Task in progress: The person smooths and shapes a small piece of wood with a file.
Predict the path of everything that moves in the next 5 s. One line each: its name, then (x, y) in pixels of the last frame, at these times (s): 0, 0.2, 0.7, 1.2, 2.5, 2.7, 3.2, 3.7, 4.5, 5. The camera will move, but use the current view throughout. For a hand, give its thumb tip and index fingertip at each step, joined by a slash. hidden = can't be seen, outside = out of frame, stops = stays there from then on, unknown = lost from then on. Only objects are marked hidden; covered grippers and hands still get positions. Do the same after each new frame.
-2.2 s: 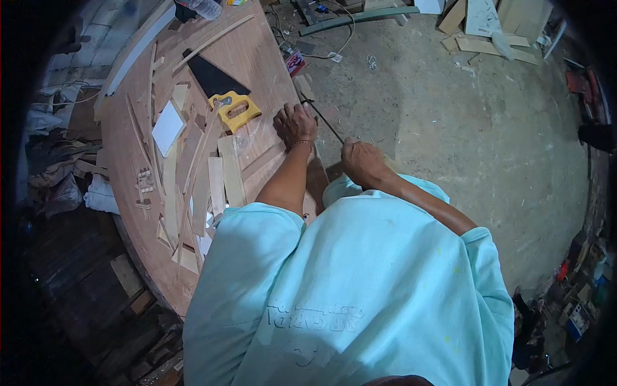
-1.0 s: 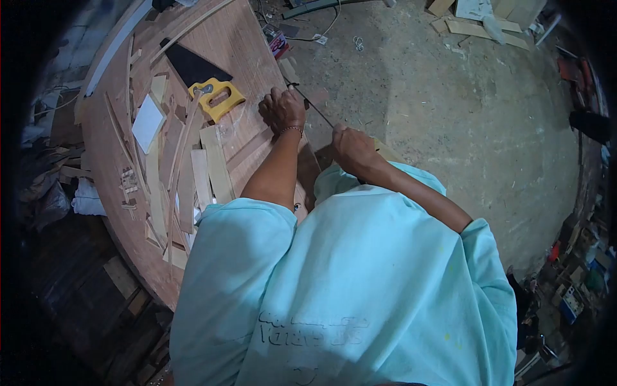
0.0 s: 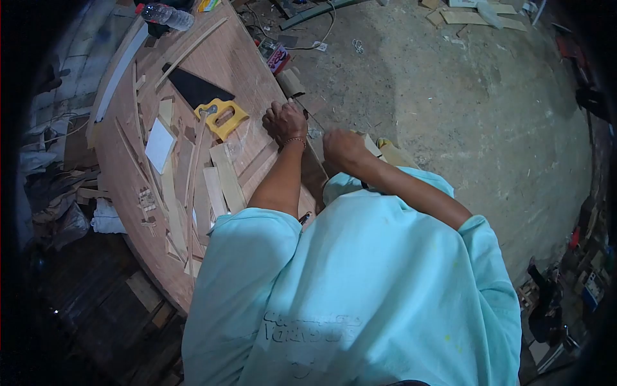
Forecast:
long dark metal file: (313, 118) (307, 114) (308, 122) (316, 120) (315, 117) (302, 108) (304, 113) (314, 117) (318, 119) (324, 117)
left hand: (291, 102)/(287, 112) (291, 102)/(287, 111) (290, 103)/(286, 111) (289, 102)/(287, 111) (288, 100)/(285, 109) (288, 100)/(285, 109) (287, 98)/(284, 107) (285, 99)/(281, 105) (287, 98)/(281, 101) (301, 115)/(290, 114)
right hand: (330, 142)/(332, 141) (321, 134)/(323, 134) (325, 143)/(326, 141) (330, 144)/(332, 144) (326, 142)/(327, 143) (315, 131)/(318, 131) (315, 134)/(317, 135) (326, 143)/(329, 144) (333, 143)/(335, 144) (341, 137)/(346, 136)

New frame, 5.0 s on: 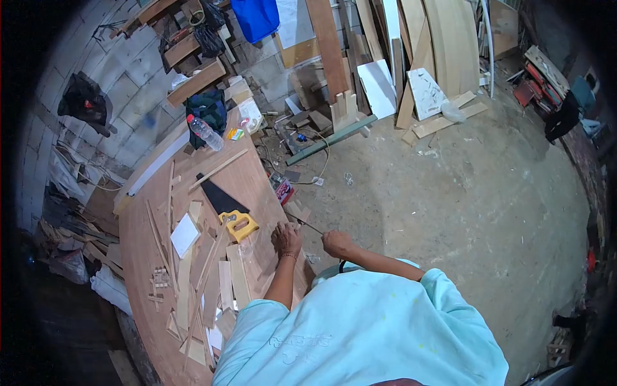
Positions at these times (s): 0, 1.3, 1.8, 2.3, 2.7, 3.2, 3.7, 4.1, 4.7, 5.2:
long dark metal file: (311, 227) (375, 191) (354, 157) (353, 157) (384, 143) (382, 147) (340, 183) (322, 219) (316, 224) (307, 225)
thin flat wooden strip: (276, 253) (321, 149) (325, 150) (329, 158) (322, 201) (327, 217) (284, 241) (279, 252) (277, 250) (272, 256)
left hand: (297, 228)/(289, 227) (318, 160)/(318, 162) (328, 166)/(316, 160) (331, 167)/(323, 163) (346, 187)/(342, 181) (358, 201)/(347, 191) (316, 218)/(309, 208) (306, 229)/(299, 224) (304, 226)/(298, 226) (300, 225)/(295, 225)
right hand: (324, 240)/(328, 240) (368, 194)/(374, 195) (370, 190)/(373, 195) (365, 191)/(366, 200) (373, 181)/(376, 193) (370, 183)/(370, 191) (350, 208)/(349, 217) (338, 234)/(346, 237) (335, 243)/(341, 244) (327, 244)/(334, 245)

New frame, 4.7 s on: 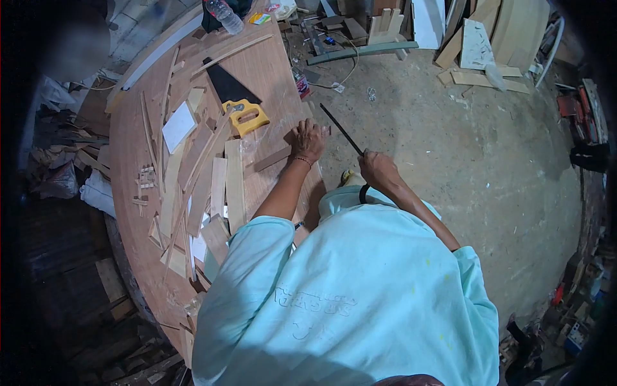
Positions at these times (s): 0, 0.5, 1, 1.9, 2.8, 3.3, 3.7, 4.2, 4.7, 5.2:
long dark metal file: (343, 132) (334, 131) (333, 134) (329, 135) (328, 131) (332, 134) (327, 128) (330, 130) (330, 131) (327, 127)
right hand: (361, 160)/(366, 163) (354, 159)/(359, 162) (354, 165)/(357, 166) (344, 163)/(346, 163) (340, 160)/(341, 161) (345, 163)/(347, 163) (340, 156)/(341, 157) (346, 159)/(347, 160) (349, 158)/(351, 162) (342, 154)/(343, 154)

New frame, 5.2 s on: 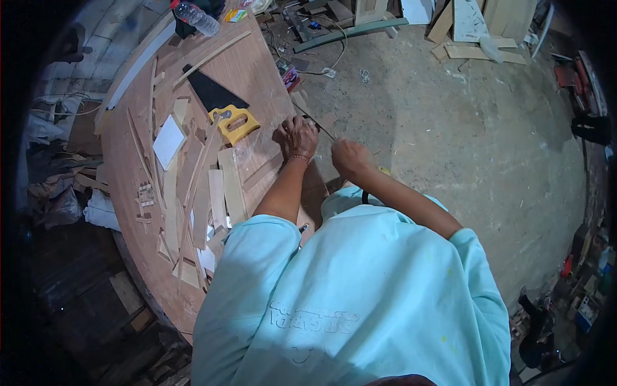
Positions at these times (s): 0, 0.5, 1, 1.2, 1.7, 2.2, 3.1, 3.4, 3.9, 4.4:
long dark metal file: (320, 126) (319, 124) (327, 114) (322, 120) (322, 125) (320, 125) (326, 133) (313, 120) (322, 122) (320, 123)
right hand: (340, 154)/(341, 154) (335, 147)/(337, 146) (348, 149)/(349, 149) (343, 146)/(349, 150) (339, 150)/(348, 151) (339, 147)/(347, 157) (352, 159)/(356, 162) (334, 145)/(336, 145) (349, 150)/(354, 157) (344, 150)/(349, 152)

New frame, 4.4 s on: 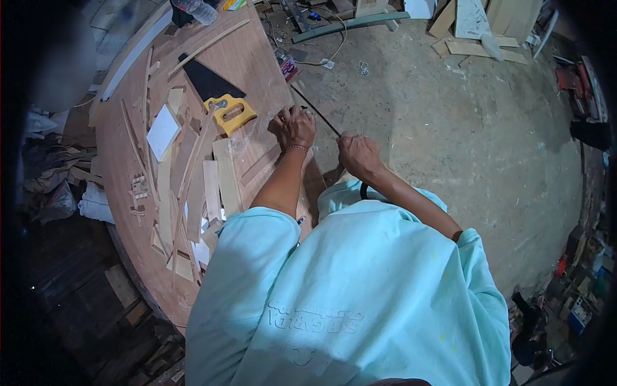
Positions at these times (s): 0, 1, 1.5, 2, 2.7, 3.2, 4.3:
long dark metal file: (319, 114) (313, 110) (320, 116) (322, 128) (317, 122) (310, 117) (318, 123)
left hand: (309, 113)/(302, 115) (308, 112)/(300, 116) (309, 112)/(301, 116) (316, 129)/(304, 115) (314, 133)/(304, 123) (310, 130)/(301, 122) (310, 128)/(299, 122)
right hand: (343, 142)/(348, 144) (330, 129)/(333, 133) (342, 143)/(345, 146) (338, 149)/(345, 147) (339, 156)/(342, 153) (327, 145)/(331, 145) (332, 149)/(332, 150)

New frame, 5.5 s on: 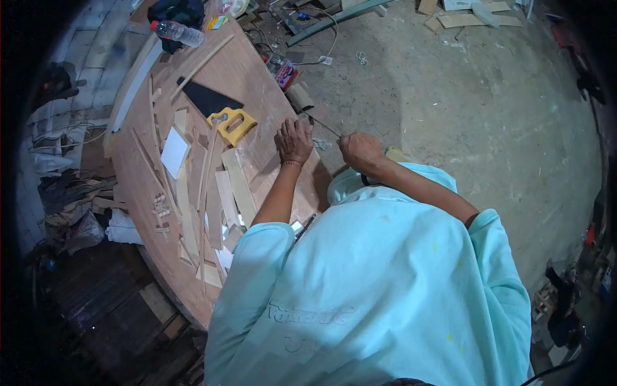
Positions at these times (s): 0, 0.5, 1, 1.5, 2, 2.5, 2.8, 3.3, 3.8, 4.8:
long dark metal file: (325, 126) (321, 110) (300, 104) (299, 106) (304, 111) (301, 108) (301, 110) (300, 106) (303, 102) (323, 124)
thin flat wooden strip: (273, 162) (281, 147) stops
left hand: (310, 127)/(299, 121) (304, 122)/(298, 118) (303, 119)/(297, 118) stops
right hand: (341, 145)/(348, 147) (343, 133)/(348, 132) (316, 125)/(323, 123) (316, 120)/(321, 121) (320, 126)/(325, 124) (319, 125)/(323, 126) (318, 124)/(322, 124) (319, 125)/(325, 125) (329, 124)/(334, 125) (346, 145)/(350, 148)

